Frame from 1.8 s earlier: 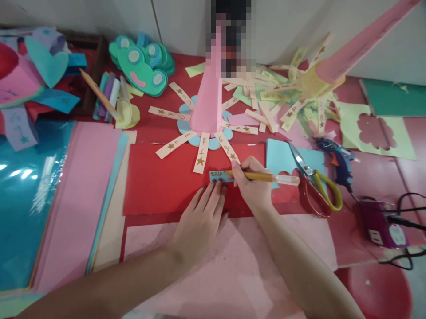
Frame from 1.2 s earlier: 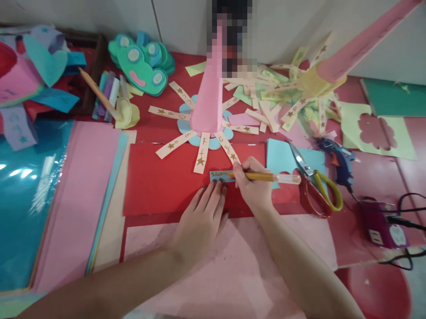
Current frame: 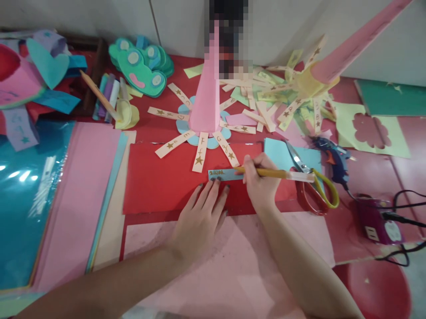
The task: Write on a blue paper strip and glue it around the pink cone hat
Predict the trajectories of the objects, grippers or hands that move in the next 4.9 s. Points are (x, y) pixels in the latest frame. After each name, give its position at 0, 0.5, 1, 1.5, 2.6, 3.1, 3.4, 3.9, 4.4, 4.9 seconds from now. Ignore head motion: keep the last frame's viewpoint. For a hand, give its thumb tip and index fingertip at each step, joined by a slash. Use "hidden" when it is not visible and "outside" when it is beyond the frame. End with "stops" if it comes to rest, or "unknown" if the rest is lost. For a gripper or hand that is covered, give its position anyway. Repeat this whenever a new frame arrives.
light blue paper strip: (229, 175) (228, 174) (222, 178) (220, 178) stops
gold pen with clear cap: (274, 174) (275, 170) (264, 181) (259, 175) (254, 178) (254, 179) (259, 178) (273, 176) (273, 173) (280, 183)
right hand: (246, 156)/(253, 173) (250, 152)/(253, 169) (238, 162)/(233, 174) (228, 161)/(236, 175) (225, 166)/(238, 181) (225, 166)/(237, 180) (229, 164)/(239, 180) (246, 154)/(244, 161) (248, 152)/(244, 161) (248, 157)/(244, 168)

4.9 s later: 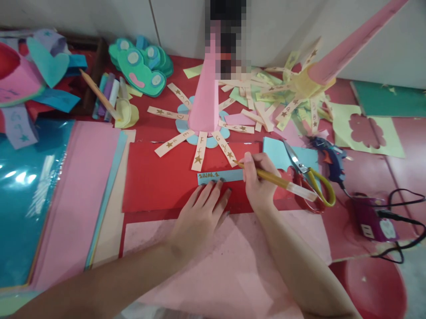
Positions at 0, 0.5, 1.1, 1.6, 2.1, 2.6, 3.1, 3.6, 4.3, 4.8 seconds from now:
gold pen with clear cap: (277, 181) (258, 175) (256, 175) (254, 175) (254, 175) (253, 177) (254, 176) (255, 176) (259, 174) (259, 175)
right hand: (246, 156)/(243, 167) (226, 162)/(235, 174) (225, 163)/(236, 177) (225, 164)/(235, 177) (224, 164)/(236, 177) (224, 162)/(235, 177) (226, 163)/(237, 177) stops

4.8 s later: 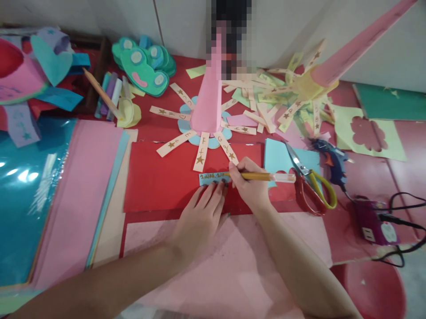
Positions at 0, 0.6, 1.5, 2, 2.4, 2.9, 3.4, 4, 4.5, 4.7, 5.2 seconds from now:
gold pen with clear cap: (261, 176) (261, 176) (265, 175) (264, 176) (264, 175) (268, 174) (273, 171) (263, 183) (260, 177) stops
right hand: (231, 164)/(240, 179) (234, 164)/(243, 178) (237, 162)/(245, 177) (236, 163)/(246, 178) (237, 165)/(247, 178) (240, 163)/(250, 177) (244, 156)/(253, 173) (230, 165)/(240, 180) stops

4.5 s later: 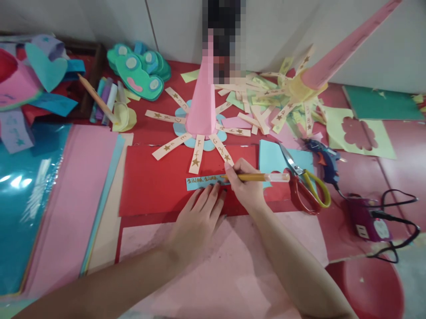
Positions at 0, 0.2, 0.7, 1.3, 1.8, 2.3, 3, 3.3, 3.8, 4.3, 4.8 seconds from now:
gold pen with clear cap: (254, 178) (253, 178) (254, 179) (252, 178) (266, 171) (256, 177) (251, 180) (252, 178) (256, 178) (254, 178) (252, 179)
right hand: (226, 164)/(236, 179) (227, 165)/(236, 180) (227, 166)/(237, 180) (225, 168)/(237, 181) (237, 159)/(246, 174) (229, 162)/(238, 177) (225, 167)/(236, 181) stops

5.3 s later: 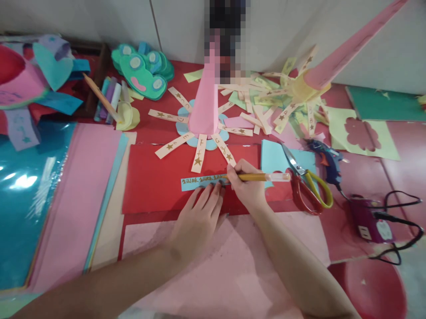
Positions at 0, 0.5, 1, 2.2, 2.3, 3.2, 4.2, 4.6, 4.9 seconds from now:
gold pen with clear cap: (256, 177) (255, 177) (256, 178) (259, 176) (259, 176) (273, 172) (260, 177) stops
right hand: (228, 166)/(238, 180) (230, 166)/(238, 180) (229, 167)/(240, 181) (234, 167)/(243, 180) (233, 167)/(243, 180) (261, 147)/(260, 156) (242, 162)/(249, 163) (238, 164)/(245, 166) (238, 165)/(245, 166)

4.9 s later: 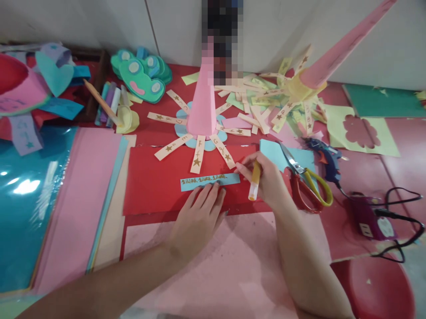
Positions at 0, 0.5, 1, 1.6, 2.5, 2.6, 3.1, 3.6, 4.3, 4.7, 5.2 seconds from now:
light blue paper strip: (210, 181) (210, 181) (210, 182) (201, 183) stops
gold pen with clear cap: (256, 178) (254, 179) (249, 181) (237, 183) (281, 176) (281, 178) (261, 181) (256, 175) (252, 175) stops
left hand: (223, 210)/(222, 190) (222, 209)/(223, 189) (226, 212)/(226, 195) (226, 213)/(225, 199) (224, 211)/(227, 192) (224, 211)/(226, 191) (223, 210)/(225, 192) stops
right hand: (236, 165)/(243, 166) (235, 166)/(245, 166) (234, 169)/(247, 172) (227, 170)/(239, 177) (258, 155)/(243, 151) (260, 155)/(240, 155) (232, 162)/(233, 168) (226, 163)/(233, 176) (223, 167)/(235, 180) (224, 167)/(237, 179) (227, 168)/(239, 181)

